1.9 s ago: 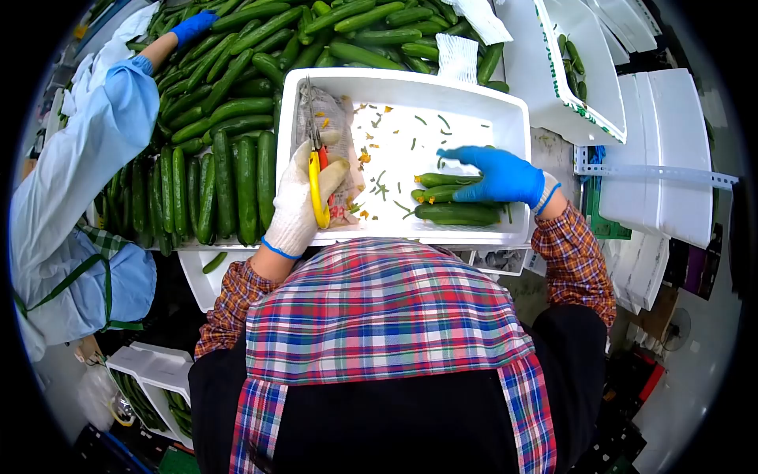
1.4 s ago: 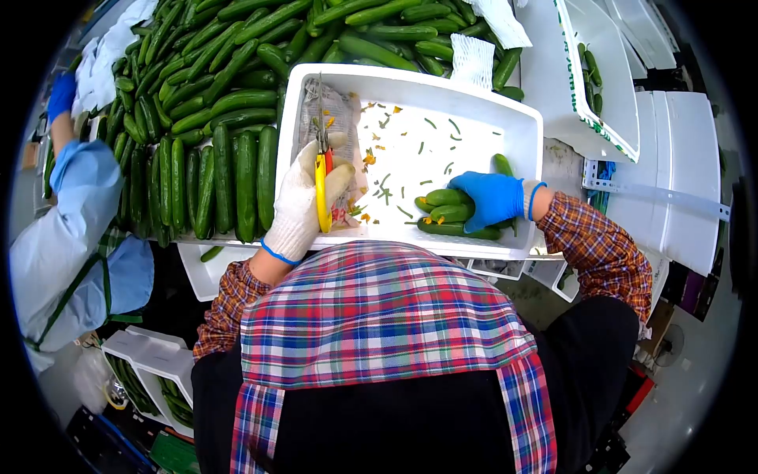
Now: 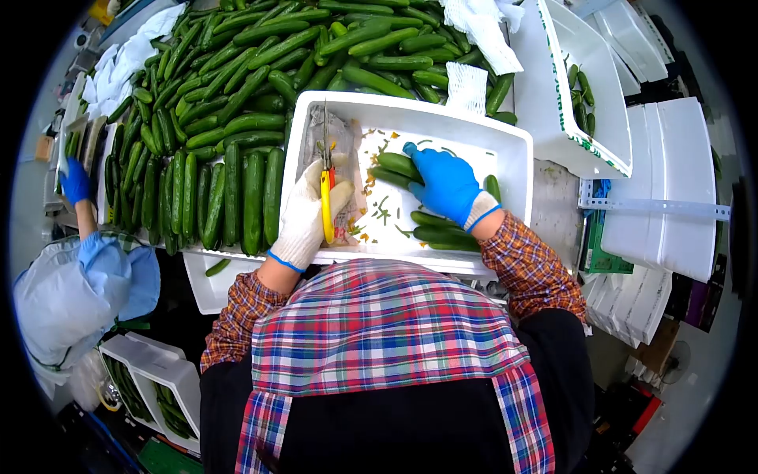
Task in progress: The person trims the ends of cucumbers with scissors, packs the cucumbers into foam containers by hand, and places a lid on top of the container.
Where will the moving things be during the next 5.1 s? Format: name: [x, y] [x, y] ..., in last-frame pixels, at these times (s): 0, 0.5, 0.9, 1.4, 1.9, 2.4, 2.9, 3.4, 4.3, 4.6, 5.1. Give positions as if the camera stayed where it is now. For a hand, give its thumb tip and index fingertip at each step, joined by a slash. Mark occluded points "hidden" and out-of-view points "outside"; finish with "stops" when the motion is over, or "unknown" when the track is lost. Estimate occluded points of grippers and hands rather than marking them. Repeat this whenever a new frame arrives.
yellow and orange scissors: [327, 174] [329, 177] [326, 178] [340, 175] [351, 184] [355, 180] [363, 183] [376, 183] [344, 175] [378, 165] [390, 181]
pair of thick cucumbers: [409, 173] [401, 172] [406, 162] [441, 169] [462, 167] [455, 173] [451, 171] [447, 170] [478, 172] [446, 187] [419, 194]
left hand: [352, 187]/[344, 162] [348, 190]/[342, 162] [350, 189]/[345, 168] [365, 200]/[363, 162] [333, 196]/[364, 155] [337, 193]/[366, 149] [341, 199]/[367, 159] [365, 195]/[387, 152] [362, 189]/[354, 142] [402, 196]/[394, 134] [388, 192]/[402, 155]
right hand: [417, 184]/[410, 155] [398, 200]/[409, 139] [406, 190]/[405, 139] [456, 138]/[416, 122] [484, 141]/[446, 131] [481, 155]/[441, 140] [477, 154]/[437, 142] [475, 152]/[435, 140] [479, 159]/[468, 119] [423, 199]/[425, 143] [415, 193]/[408, 154]

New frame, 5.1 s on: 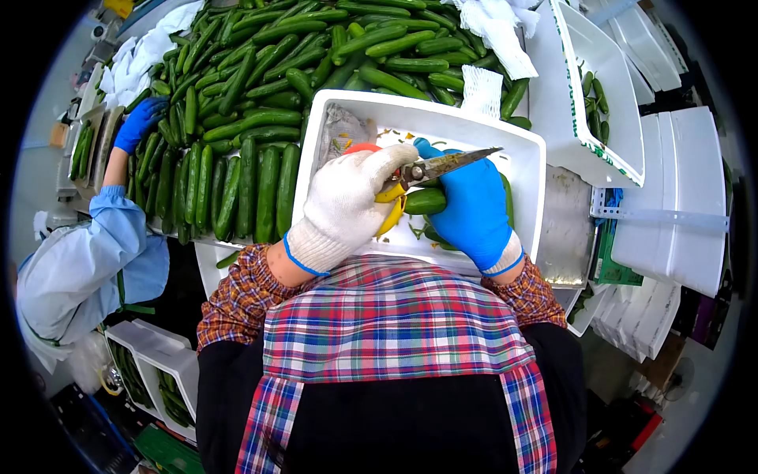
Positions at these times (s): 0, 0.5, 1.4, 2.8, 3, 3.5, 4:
yellow and orange scissors: [400, 178] [353, 162] [356, 153] [331, 147] [336, 163] [342, 175] [334, 171]
pair of thick cucumbers: [429, 192] [436, 191] [425, 190] [403, 206] [404, 197] [423, 167] [279, 23]
left hand: [398, 189]/[412, 152] [369, 182]/[369, 132] [382, 171]/[380, 149] [365, 160]/[367, 145] [374, 186]/[362, 147] [370, 188]/[358, 164] [359, 183]/[353, 166]
right hand: [425, 192]/[419, 152] [425, 206]/[419, 158] [409, 204]/[407, 160] [393, 219]/[383, 181] [393, 215]/[388, 174] [399, 179]/[393, 144] outside/[299, 4]

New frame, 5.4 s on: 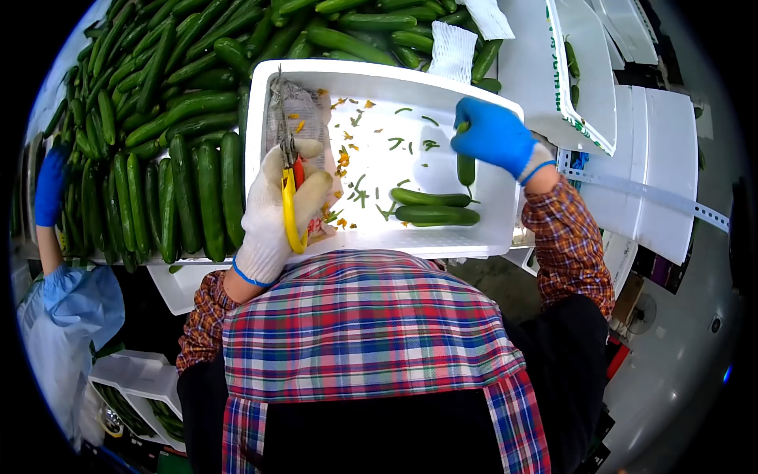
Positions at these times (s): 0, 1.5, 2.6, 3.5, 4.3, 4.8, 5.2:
yellow and orange scissors: [290, 166] [322, 185] [333, 187] [371, 192] [284, 171] [296, 173] [294, 166]
cucumber with long stem: [465, 154] [363, 190] [442, 163] [423, 180] hidden hidden hidden
pair of slender cucumbers: [435, 207] [435, 207] [435, 207] [435, 207] [435, 207] [426, 213] [447, 175]
left hand: [323, 174]/[311, 150] [351, 199]/[325, 150] [330, 206]/[331, 157] [401, 233]/[392, 172] [316, 185]/[306, 155] [328, 182]/[318, 155] [319, 194]/[319, 146]
right hand: [457, 140]/[462, 124] [367, 209]/[352, 148] [435, 197]/[432, 132] [441, 136]/[401, 119] [377, 43]/[334, 23] [432, 234]/[428, 198] [472, 183]/[390, 146]

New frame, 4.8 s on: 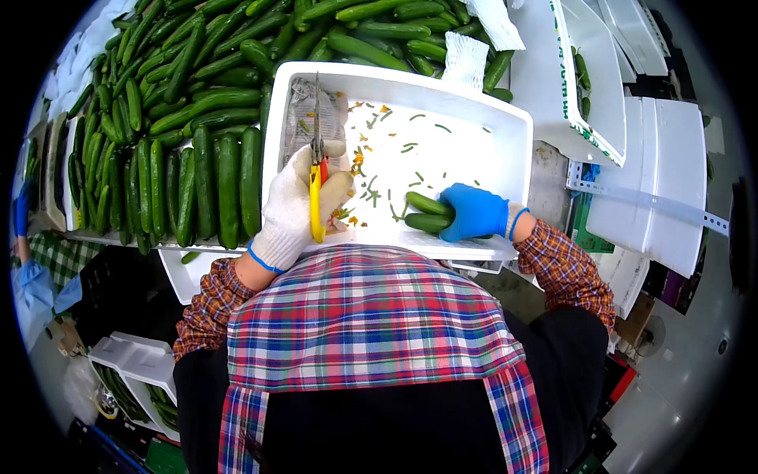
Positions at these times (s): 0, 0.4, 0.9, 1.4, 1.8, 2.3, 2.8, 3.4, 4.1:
yellow and orange scissors: [317, 166] [316, 159] [365, 175] [353, 187] [351, 188] [406, 192] [360, 165] [346, 181] [337, 153]
pair of slender cucumbers: [438, 216] [456, 173] [436, 166] [454, 171] [450, 170] [440, 173] [435, 184] [451, 152] [433, 185]
left hand: [346, 176]/[339, 152] [338, 186]/[340, 143] [391, 211]/[388, 173] [340, 196]/[361, 155] [344, 209]/[366, 166] [416, 212]/[411, 165] [379, 189]/[382, 157] [346, 200]/[365, 153] [381, 187]/[366, 119]
right hand: [443, 236]/[441, 203] [480, 180]/[406, 145] [458, 153]/[418, 122] [470, 148]/[439, 125] [467, 147]/[436, 126] [464, 154]/[435, 129] [448, 157]/[415, 136] [435, 189]/[440, 131] [414, 190]/[430, 136]

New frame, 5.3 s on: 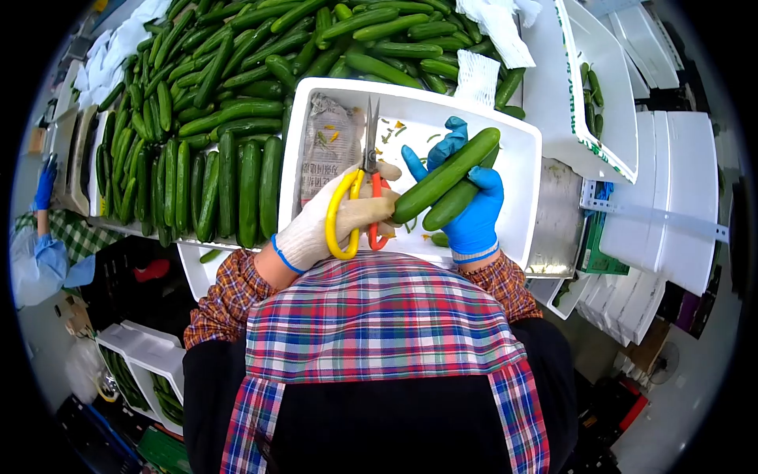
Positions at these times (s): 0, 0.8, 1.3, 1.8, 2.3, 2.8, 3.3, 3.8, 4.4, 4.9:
yellow and orange scissors: [367, 175] [323, 172] [318, 169] [319, 164] [323, 166] [324, 166] [356, 174] [367, 172] [342, 175] [351, 201]
pair of slender cucumbers: [454, 181] [466, 137] outside hidden hidden hidden hidden hidden hidden hidden
small light green cucumber: [445, 241] [445, 241] [445, 241] [457, 239] [452, 179] [457, 147] [417, 189] [407, 201] [455, 188] [369, 194]
left hand: [391, 206]/[392, 174] [355, 196]/[342, 159] [344, 187]/[333, 156] [352, 186]/[339, 154] [354, 186]/[340, 156] [356, 188]/[343, 157] [378, 202]/[374, 154] [388, 195]/[384, 166] [362, 191]/[358, 161] [373, 230]/[352, 167]
right hand: [477, 174]/[454, 120] [488, 114]/[454, 96] outside [458, 249]/[449, 233] [475, 175]/[447, 155] [478, 150]/[452, 126] [417, 207]/[403, 178] [414, 225]/[396, 200] [477, 175]/[439, 147] [402, 164]/[375, 149]

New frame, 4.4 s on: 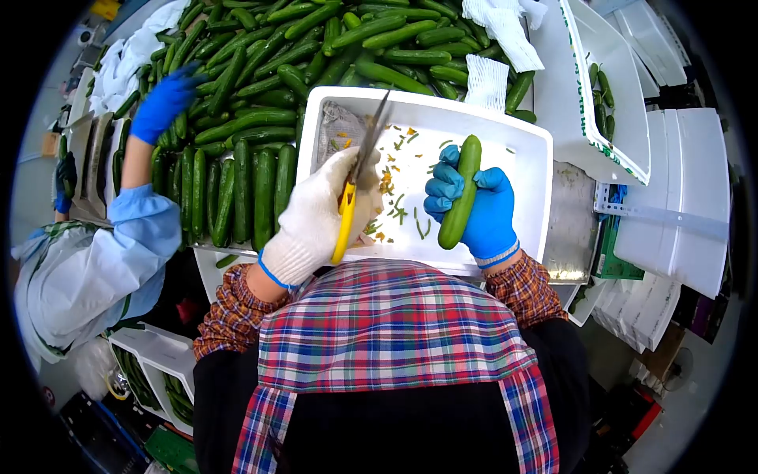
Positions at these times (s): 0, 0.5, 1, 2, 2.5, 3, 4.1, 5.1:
yellow and orange scissors: [353, 181] [361, 206] [192, 307] [273, 260] [235, 277] [135, 409] [286, 260] [267, 309]
small light green cucumber: [462, 192] [382, 198] [205, 292] [218, 283] hidden hidden hidden hidden
newspaper-wrapped ice pack: [342, 148] [342, 148] [342, 148] [387, 190] [459, 118] [457, 124] [443, 147] [496, 187]
left hand: [372, 197]/[368, 168] [383, 235]/[362, 174] [209, 303]/[187, 282] [294, 264]/[279, 234] [253, 285]/[239, 255] [139, 420]/[122, 402] [282, 275]/[267, 269] [262, 316]/[257, 304]
right hand: [485, 179]/[447, 153] [412, 170]/[385, 156] [361, 194]/[325, 173] [391, 190]/[396, 182] [445, 136]/[440, 114] [445, 128]/[449, 104] [426, 153]/[427, 132] [481, 194]/[485, 168]

